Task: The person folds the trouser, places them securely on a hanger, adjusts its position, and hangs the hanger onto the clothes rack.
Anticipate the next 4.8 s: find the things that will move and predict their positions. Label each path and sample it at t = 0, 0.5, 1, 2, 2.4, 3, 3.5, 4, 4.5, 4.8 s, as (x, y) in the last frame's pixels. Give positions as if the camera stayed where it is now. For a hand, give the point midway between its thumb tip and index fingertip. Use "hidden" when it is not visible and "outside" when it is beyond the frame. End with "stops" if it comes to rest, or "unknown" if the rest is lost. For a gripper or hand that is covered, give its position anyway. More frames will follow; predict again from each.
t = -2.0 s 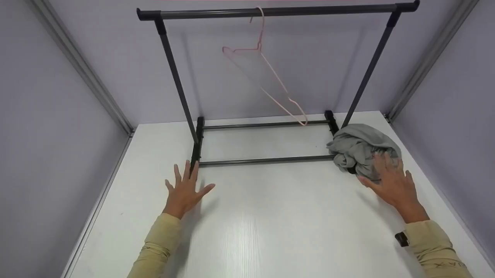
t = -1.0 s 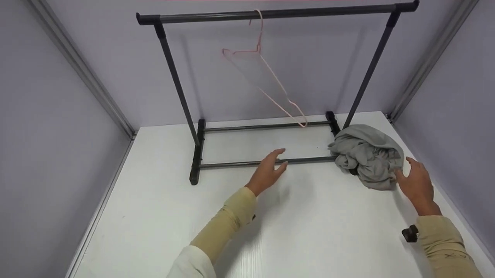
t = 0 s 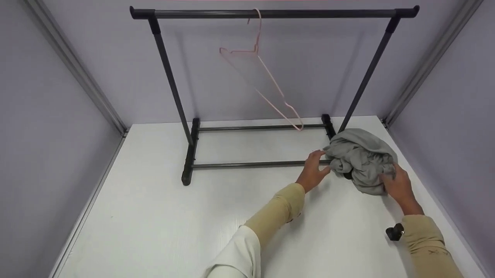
gray drawstring trousers: (361, 160) (362, 160) (360, 159) (358, 159) (358, 160) (345, 157) (324, 169) (291, 179) (269, 182) (255, 183)
left hand: (327, 159) (343, 163) (345, 168) (349, 165) (345, 162) (322, 150) (276, 159) (235, 169) (198, 175) (183, 177)
right hand: (387, 167) (382, 169) (371, 173) (364, 171) (364, 169) (346, 158) (298, 168) (314, 167) (315, 172) (300, 179)

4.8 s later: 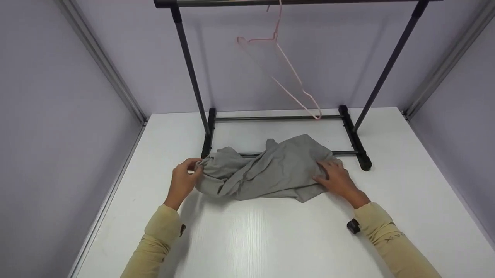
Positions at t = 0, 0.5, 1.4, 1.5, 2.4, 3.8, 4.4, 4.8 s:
gray drawstring trousers: (271, 171) (268, 172) (284, 165) (284, 165) (278, 172) (274, 181) (274, 176) (279, 178)
left hand: (201, 164) (213, 165) (250, 168) (251, 168) (252, 165) (254, 177) (256, 164) (272, 160)
right hand: (315, 170) (302, 172) (255, 169) (256, 170) (257, 167) (276, 167) (293, 152) (280, 156)

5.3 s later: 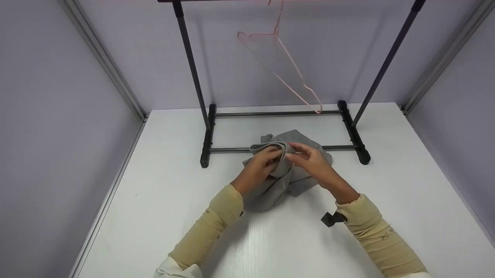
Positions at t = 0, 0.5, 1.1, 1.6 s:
gray drawstring trousers: (282, 173) (285, 173) (283, 173) (292, 167)
left hand: (282, 157) (282, 158) (283, 161) (281, 172)
right hand: (288, 149) (285, 153) (302, 152) (317, 135)

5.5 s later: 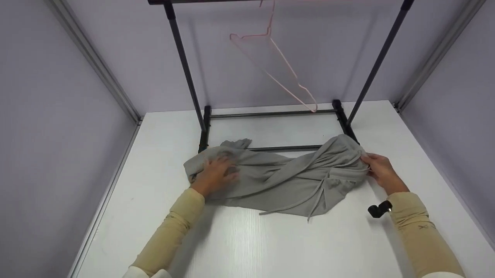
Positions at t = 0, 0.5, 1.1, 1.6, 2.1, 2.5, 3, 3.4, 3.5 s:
gray drawstring trousers: hidden (281, 179) (286, 182) (286, 182) (285, 182) (285, 181) (287, 178) (291, 179) (292, 177)

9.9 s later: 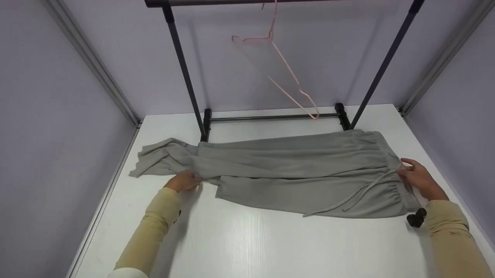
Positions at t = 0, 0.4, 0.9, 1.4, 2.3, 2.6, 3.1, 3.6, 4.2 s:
left hand: (196, 180) (225, 180) (227, 175) (221, 178) (188, 170) (191, 176) (201, 184) (196, 193) (174, 185)

